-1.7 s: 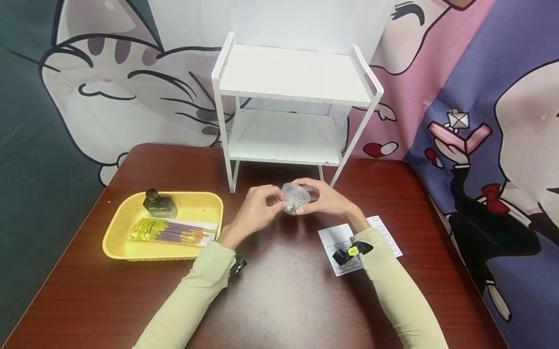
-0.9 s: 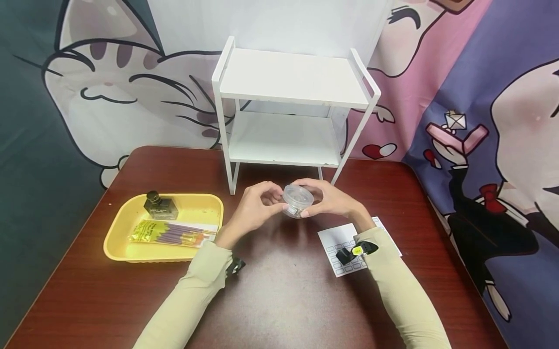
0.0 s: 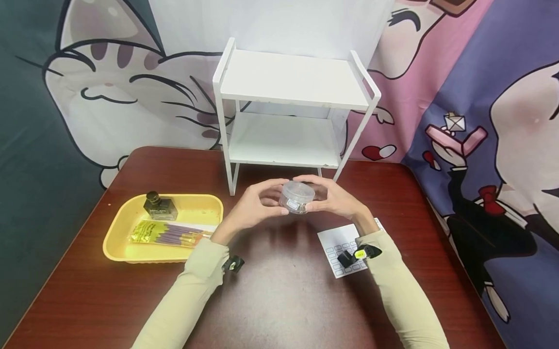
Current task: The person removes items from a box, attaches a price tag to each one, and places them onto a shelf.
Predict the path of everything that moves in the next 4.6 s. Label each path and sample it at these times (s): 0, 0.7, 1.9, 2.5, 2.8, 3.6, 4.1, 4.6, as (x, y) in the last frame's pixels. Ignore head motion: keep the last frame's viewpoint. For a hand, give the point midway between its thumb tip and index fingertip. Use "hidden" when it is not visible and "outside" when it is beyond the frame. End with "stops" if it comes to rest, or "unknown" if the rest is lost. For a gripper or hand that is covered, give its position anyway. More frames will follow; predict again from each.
clear round plastic container: (297, 197) (289, 192) (293, 185) (301, 160) (298, 141) (303, 79) (288, 79) (279, 75)
left hand: (287, 197) (282, 190) (274, 181) (232, 140) (218, 111) (228, 91) stops
right hand: (299, 195) (293, 190) (296, 181) (305, 156) (301, 136) (306, 71) (285, 70) (277, 68)

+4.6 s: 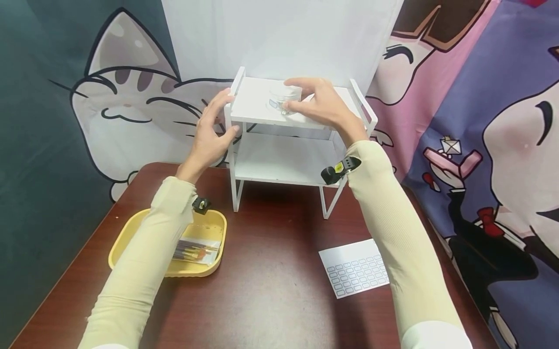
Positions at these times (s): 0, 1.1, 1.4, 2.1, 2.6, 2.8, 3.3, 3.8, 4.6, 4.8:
clear round plastic container: (284, 98) (275, 92) (273, 90) stops
left hand: (234, 113) (234, 112) (233, 113) (234, 113) (233, 112) (234, 112) (234, 112) (209, 126) (153, 190) (145, 201)
right hand: (283, 92) (275, 88) (272, 86) (270, 85) (280, 66) (288, 66) (293, 91) (288, 141) (227, 188) (215, 193)

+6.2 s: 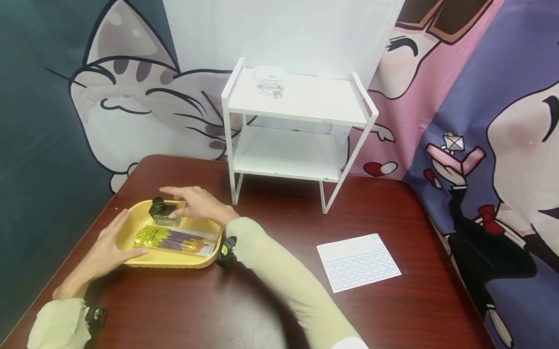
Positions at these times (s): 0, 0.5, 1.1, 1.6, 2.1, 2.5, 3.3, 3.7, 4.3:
black ink bottle: (164, 213) (163, 211) (162, 212) (162, 213) (164, 213) (167, 213) (176, 208) (189, 204) (226, 198)
right hand: (161, 204) (151, 209) (152, 211) (153, 210) (157, 209) (159, 208) (169, 200) (184, 195) (224, 189)

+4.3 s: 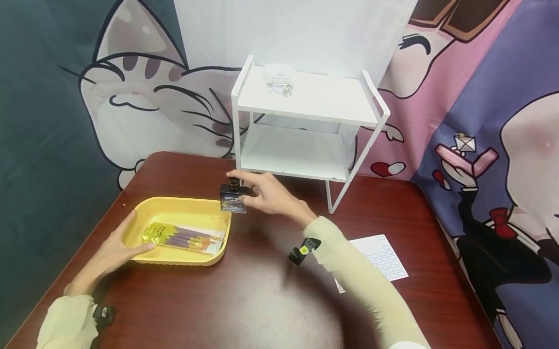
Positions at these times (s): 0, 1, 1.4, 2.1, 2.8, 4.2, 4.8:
black ink bottle: (234, 197) (275, 236) (275, 240) (274, 235) stops
white sheet of price labels: (369, 261) (369, 261) (369, 261) (369, 261) (369, 261) (364, 255) (360, 250)
left hand: (139, 227) (139, 226) (140, 225) (156, 206) (318, 299) (337, 295) (338, 289)
right hand: (232, 188) (275, 231) (276, 235) (345, 212) (379, 239) (384, 238) (387, 241)

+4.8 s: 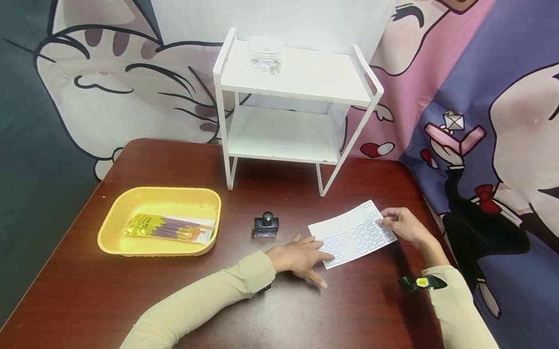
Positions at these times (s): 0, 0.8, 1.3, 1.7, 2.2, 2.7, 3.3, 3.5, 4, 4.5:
white sheet of price labels: (353, 236) (351, 235) (341, 234) (337, 235) (337, 234) (333, 230) stops
left hand: (331, 274) (350, 211) (339, 210) (336, 208) (336, 204) (334, 205) (335, 209) stops
right hand: (378, 224) (359, 217) (352, 219) (350, 217) (351, 214) (347, 214) (342, 218) stops

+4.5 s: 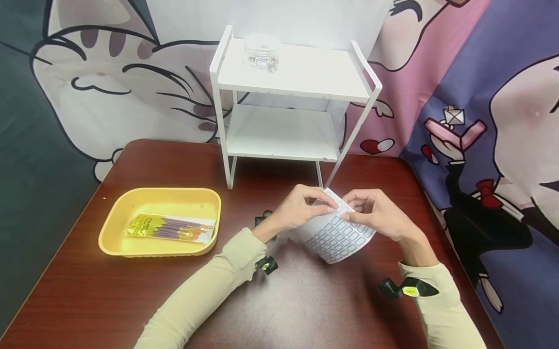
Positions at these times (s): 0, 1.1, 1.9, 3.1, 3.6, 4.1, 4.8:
white sheet of price labels: (335, 228) (333, 229) (346, 223) (350, 224) (350, 228) (350, 230) (355, 236)
small white price label: (337, 210) (335, 208) (330, 200) (328, 201) (324, 201) (319, 202) (310, 203)
left hand: (336, 208) (331, 203) (328, 197) (324, 205) (324, 204) (320, 205) (311, 206)
right hand: (341, 215) (340, 216) (357, 210) (366, 210) (366, 215) (367, 218) (387, 232)

